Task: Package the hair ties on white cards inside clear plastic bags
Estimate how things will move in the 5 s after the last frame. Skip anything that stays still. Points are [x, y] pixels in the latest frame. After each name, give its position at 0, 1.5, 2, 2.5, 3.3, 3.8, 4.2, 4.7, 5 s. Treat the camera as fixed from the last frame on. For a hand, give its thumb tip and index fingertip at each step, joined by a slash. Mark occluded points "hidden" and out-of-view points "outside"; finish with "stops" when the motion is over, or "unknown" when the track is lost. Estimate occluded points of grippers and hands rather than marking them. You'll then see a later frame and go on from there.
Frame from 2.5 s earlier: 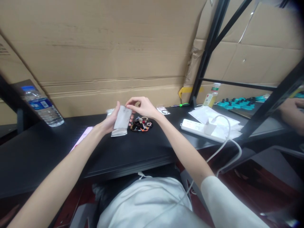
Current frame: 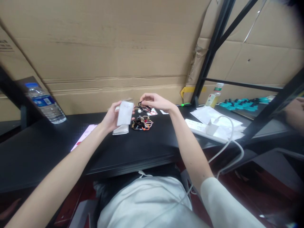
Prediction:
clear plastic bag with white card: [125, 113] [124, 119] [124, 117] [124, 118] [127, 119] stops
black hair tie: [144, 107] [134, 104] [135, 99] [138, 100] [137, 106] [138, 104] [136, 105] [134, 109] [134, 112]
left hand: [122, 101]/[133, 105] [124, 103]/[136, 108] [122, 101]/[136, 107] [123, 103]/[137, 110] [126, 105]/[138, 109] [124, 103]/[140, 111] [125, 103]/[139, 109] stops
right hand: [141, 104]/[141, 104] [134, 101]/[132, 100] [135, 93]/[133, 94] [137, 96]/[135, 96] [134, 104]/[134, 103] [137, 102]/[135, 102] [135, 104]/[133, 100] [131, 109]/[129, 104] [127, 111]/[128, 107]

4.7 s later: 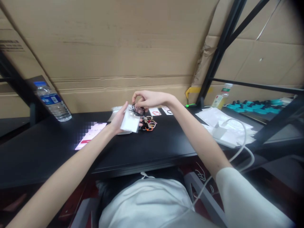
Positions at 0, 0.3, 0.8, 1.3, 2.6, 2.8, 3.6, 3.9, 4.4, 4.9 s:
clear plastic bag with white card: [131, 120] [130, 120] [131, 120] [131, 123] [133, 120] [133, 119] [135, 119] [135, 119] [135, 117] [136, 116]
black hair tie: [138, 110] [138, 112] [137, 113] [136, 116] [139, 115] [138, 115] [139, 116] [137, 117] stops
left hand: [128, 102]/[141, 108] [129, 102]/[140, 109] [128, 102]/[142, 109] [130, 102]/[142, 110] [131, 104]/[143, 115] [131, 104]/[144, 115] [132, 105]/[144, 114] [131, 104]/[144, 114] [130, 104]/[145, 112] [130, 104]/[146, 111]
right hand: [135, 109]/[134, 104] [131, 111]/[132, 107] [131, 113]/[130, 106] [129, 117]/[130, 110] [136, 119]/[135, 118] [134, 117]/[133, 118] [135, 119]/[138, 117] [130, 119]/[134, 120] [136, 113]/[139, 110] [132, 112]/[136, 112]

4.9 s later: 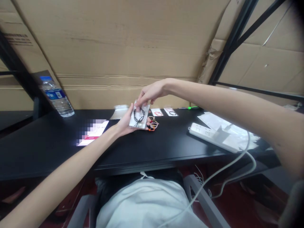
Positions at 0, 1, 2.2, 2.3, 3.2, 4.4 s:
left hand: [133, 103]/[150, 111] [137, 104]/[148, 109] [138, 105]/[142, 110] [139, 105]/[143, 110] [140, 105]/[142, 109] [135, 108]/[137, 107]
right hand: [136, 111]/[140, 111] [142, 106]/[138, 99] [143, 107]/[141, 97] [143, 107]/[141, 103] [147, 107]/[146, 108] [143, 107]/[144, 106]

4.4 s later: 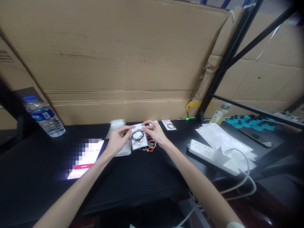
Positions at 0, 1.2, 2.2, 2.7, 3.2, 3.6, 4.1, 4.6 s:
clear plastic bag with white card: [138, 137] [155, 124] [155, 128] [155, 130] [161, 136] stops
black hair tie: [138, 135] [154, 122] [153, 125] [153, 127] [154, 128] [154, 128] stops
clear plastic bag: hidden [118, 127] [118, 127] [119, 128] [129, 128] [133, 138] [132, 141] [130, 148]
left hand: [133, 131]/[135, 128] [116, 131]/[113, 126] [117, 132]/[108, 129] [115, 130]/[111, 125] [126, 127]/[127, 123] [135, 135]/[138, 130] [137, 134]/[140, 133] [134, 133]/[142, 139]
right hand: [142, 129]/[142, 127] [158, 123]/[156, 122] [155, 127]/[154, 126] [152, 126]/[151, 124] [142, 130]/[137, 127] [142, 131]/[141, 127] [138, 135]/[138, 135] [139, 131]/[139, 135]

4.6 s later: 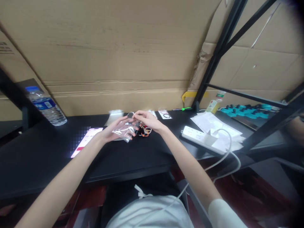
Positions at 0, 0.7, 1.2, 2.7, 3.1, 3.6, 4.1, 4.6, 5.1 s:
clear plastic bag: [125, 130] [124, 131] [116, 115] [106, 126] [113, 137] [117, 133] [122, 129] [124, 126] [124, 127]
white card: [120, 132] [120, 132] [120, 132] [132, 113] [121, 120] [123, 118] [131, 110] [137, 104] [134, 109]
left hand: [129, 117]/[136, 123] [131, 120]/[136, 125] [115, 109]/[122, 109] [108, 108]/[120, 108] [118, 112]/[127, 114] [119, 109]/[133, 114] [123, 111]/[136, 119] [121, 109]/[136, 120] [124, 111]/[135, 121]
right hand: [133, 116]/[133, 119] [129, 120]/[128, 124] [131, 119]/[131, 120] [135, 109]/[135, 110] [127, 118]/[126, 116] [128, 116]/[128, 118] [135, 107]/[134, 109] [141, 103]/[142, 101] [138, 106]/[140, 104]

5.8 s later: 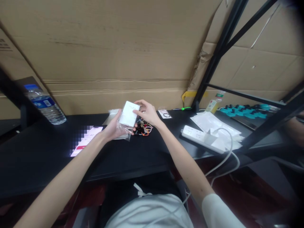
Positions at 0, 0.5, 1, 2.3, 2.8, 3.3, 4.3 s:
clear plastic bag: [124, 128] [124, 127] [123, 128] [125, 126] [125, 124] [124, 122] [123, 121]
white card: [129, 114] [128, 115] [126, 119] [126, 124] [125, 122] stops
right hand: [134, 112]/[134, 105] [132, 111]/[136, 106] [131, 114]/[134, 109] [132, 118]/[129, 119] [130, 118]/[129, 118] [129, 121]/[127, 123] [134, 110]/[132, 112]

